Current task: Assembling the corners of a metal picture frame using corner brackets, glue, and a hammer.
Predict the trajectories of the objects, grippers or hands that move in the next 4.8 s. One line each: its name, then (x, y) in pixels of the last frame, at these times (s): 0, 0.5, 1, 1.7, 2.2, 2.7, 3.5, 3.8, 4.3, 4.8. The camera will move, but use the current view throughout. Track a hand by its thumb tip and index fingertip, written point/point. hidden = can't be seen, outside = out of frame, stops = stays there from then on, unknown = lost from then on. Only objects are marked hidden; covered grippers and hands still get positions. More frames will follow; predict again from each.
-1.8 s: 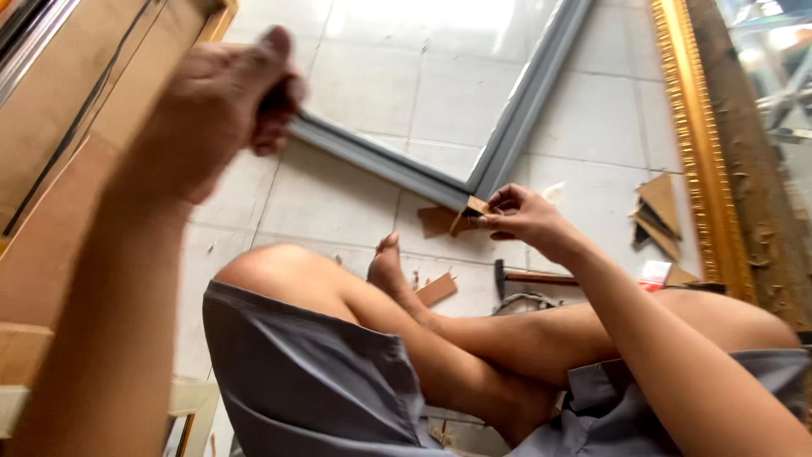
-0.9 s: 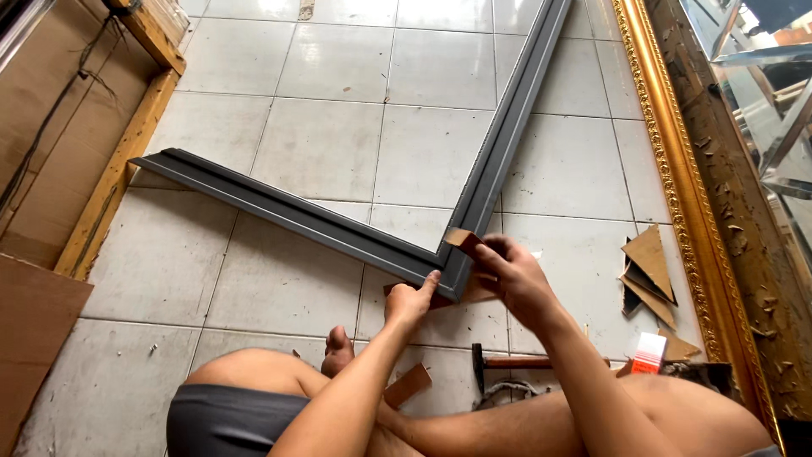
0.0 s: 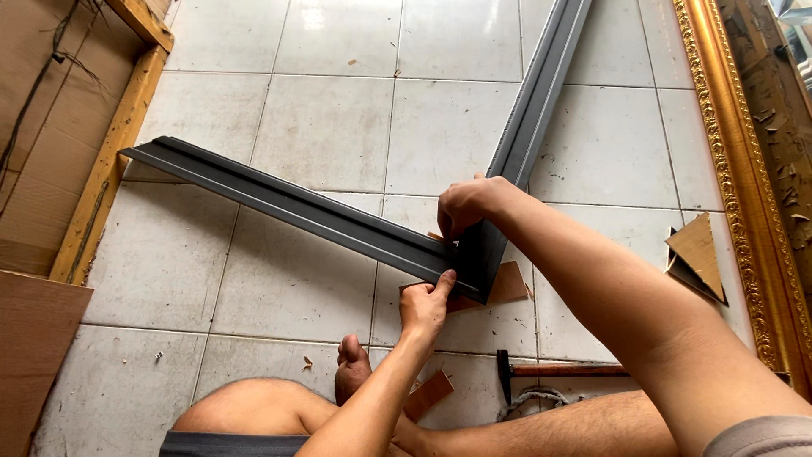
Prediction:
grey L-shaped picture frame section: (471, 275) (476, 278) (477, 278) (479, 276) (493, 283) stops
long brown plywood strip: (488, 289) (488, 289) (488, 289) (475, 293) (490, 308) stops
dark tray with cups of nails: (768, 391) (768, 391) (768, 391) (768, 391) (756, 388) (747, 385) (733, 351) (726, 345) stops
left hand: (450, 273)/(444, 305) (455, 276)/(455, 304) (455, 275)/(452, 305) (451, 269)/(459, 306) (639, 324)/(619, 359) (779, 373)/(727, 374) (700, 315)/(700, 331) (684, 291)/(663, 286) (758, 257)/(690, 263) (457, 248)/(510, 263)
right hand: (452, 238)/(445, 239) (450, 227)/(450, 223) (443, 243)/(443, 242) (521, 310)/(509, 279) (811, 383)/(794, 370) (771, 421)/(781, 397) (793, 348)/(792, 345) (742, 404)/(766, 407) (767, 393)/(766, 396) (518, 280)/(509, 272)

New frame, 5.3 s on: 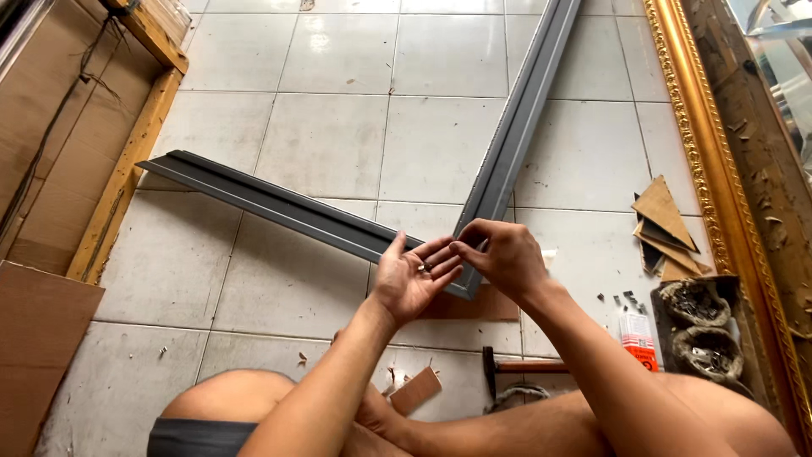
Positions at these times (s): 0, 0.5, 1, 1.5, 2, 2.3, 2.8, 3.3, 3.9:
small wooden-handled hammer: (533, 367) (533, 367) (533, 367) (533, 367) (533, 367) (533, 367) (533, 367) (533, 367) (512, 253)
left hand: (400, 230)/(450, 238) (384, 221)/(444, 222) (388, 220)/(444, 221) (429, 256)/(444, 262) (456, 297)/(469, 276) (457, 299)/(467, 276) (457, 299)/(466, 277) (448, 298)/(456, 267) (439, 314)/(464, 283)
right hand: (458, 246)/(460, 243) (429, 259)/(427, 247) (435, 254)/(432, 248) (466, 245)/(459, 236) (461, 248)/(449, 226) (459, 250)/(450, 221) (458, 250)/(449, 221) (500, 345)/(511, 327) (518, 292)/(504, 237)

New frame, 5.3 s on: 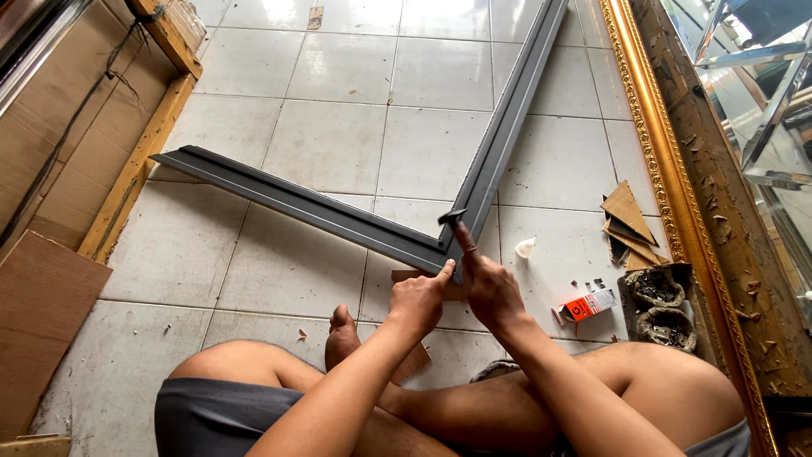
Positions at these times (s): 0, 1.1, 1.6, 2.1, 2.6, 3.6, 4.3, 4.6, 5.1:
small wooden-handled hammer: (467, 246) (459, 257) (474, 238) (488, 251) (501, 260) (501, 253) (470, 246) (466, 251) (484, 248)
left hand: (429, 296)/(450, 264) (432, 297)/(451, 267) (433, 299)/(450, 268) (416, 269)/(421, 277) (426, 274)/(428, 292) (425, 261)/(415, 284) (436, 285)/(453, 256) stops
right hand: (464, 260)/(457, 220) (462, 272)/(450, 241) (470, 255)/(465, 214) (460, 262)/(477, 259) (468, 270)/(492, 265) (471, 259)/(490, 255) (468, 262)/(459, 229) (469, 261)/(462, 228) (481, 257)/(487, 231)

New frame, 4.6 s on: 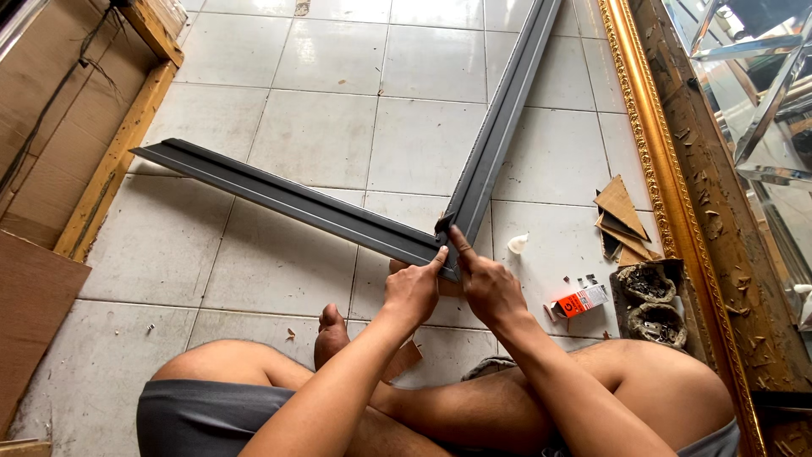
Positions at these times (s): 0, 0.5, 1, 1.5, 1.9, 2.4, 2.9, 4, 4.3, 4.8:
small wooden-handled hammer: (459, 248) (477, 243) (478, 253) (480, 245) (453, 248) (451, 243) (446, 249) (486, 276) (472, 332) (475, 330)
left hand: (426, 279)/(445, 251) (427, 281)/(444, 251) (429, 282)/(443, 249) (427, 279)/(435, 245) (422, 286)/(434, 249) (420, 286)/(433, 248) (420, 283)/(430, 247) (424, 241)/(433, 237) (374, 221)/(418, 221) (391, 214)/(430, 220)
right hand: (462, 258)/(455, 224) (475, 254)/(481, 227) (458, 263)/(466, 254) (471, 250)/(478, 237) (457, 262)/(449, 226) (454, 258)/(442, 223) (453, 266)/(438, 232) (472, 276)/(489, 298) (448, 318)/(455, 324) (431, 236)/(434, 237)

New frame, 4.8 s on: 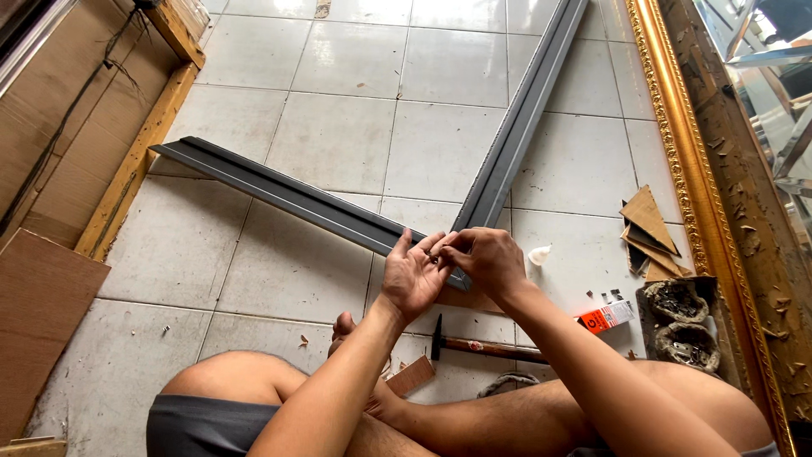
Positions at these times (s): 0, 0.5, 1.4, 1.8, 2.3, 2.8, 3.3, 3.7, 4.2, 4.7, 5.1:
small wooden-handled hammer: (492, 349) (492, 349) (492, 349) (492, 349) (492, 349) (492, 349) (492, 349) (474, 353) (497, 251) (482, 254) (469, 268)
bunch of small metal corner fasteners: (434, 256) (419, 269) hidden hidden hidden hidden hidden hidden hidden hidden hidden
left hand: (406, 225)/(447, 231) (419, 233)/(431, 246) (420, 224)/(423, 234) (401, 225)/(408, 253) (391, 226)/(407, 252) (387, 225)/(405, 252) (391, 229)/(415, 241) (419, 251)/(426, 237) (431, 290)/(449, 261) (434, 296)/(449, 259) (435, 298)/(449, 260)
right hand: (448, 249)/(451, 249) (473, 219)/(473, 221) (458, 246)/(448, 242) (455, 248)/(453, 211) (456, 248)/(453, 211) (455, 245)/(453, 213) (462, 236)/(466, 206) (470, 372)/(470, 353) (498, 272)/(496, 230) (487, 270)/(484, 238) (477, 284)/(465, 249)

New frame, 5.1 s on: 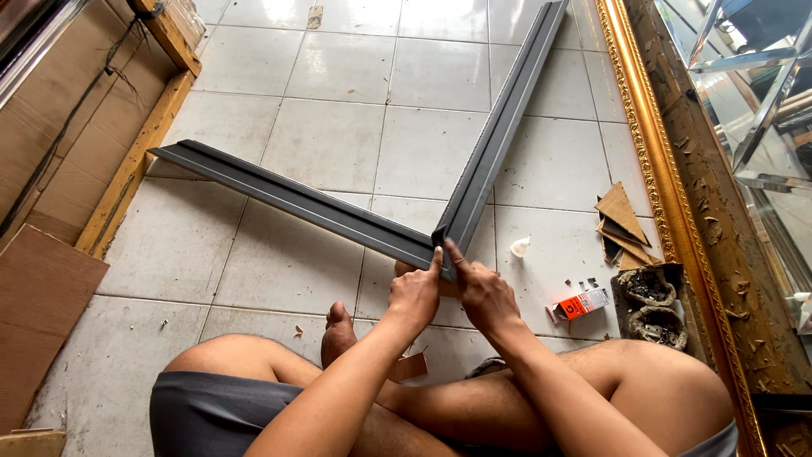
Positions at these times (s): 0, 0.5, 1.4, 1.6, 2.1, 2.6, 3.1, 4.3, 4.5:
small wooden-handled hammer: (455, 256) (459, 245) (461, 252) (456, 253) (457, 251) (456, 251) (455, 255) (510, 349) (510, 349)
left hand: (425, 287)/(438, 251) (425, 288)/(439, 252) (429, 293)/(441, 258) (425, 286)/(438, 252) (427, 290)/(438, 253) (427, 292)/(439, 255) (425, 289)/(439, 254) (472, 287)/(491, 283) (492, 258)/(520, 270)
right hand: (463, 271)/(451, 239) (467, 260)/(455, 224) (465, 267)/(450, 231) (461, 271)/(448, 239) (459, 271)/(447, 235) (462, 268)/(449, 231) (461, 270)/(446, 239) (576, 236)/(574, 236) (647, 222)/(654, 218)

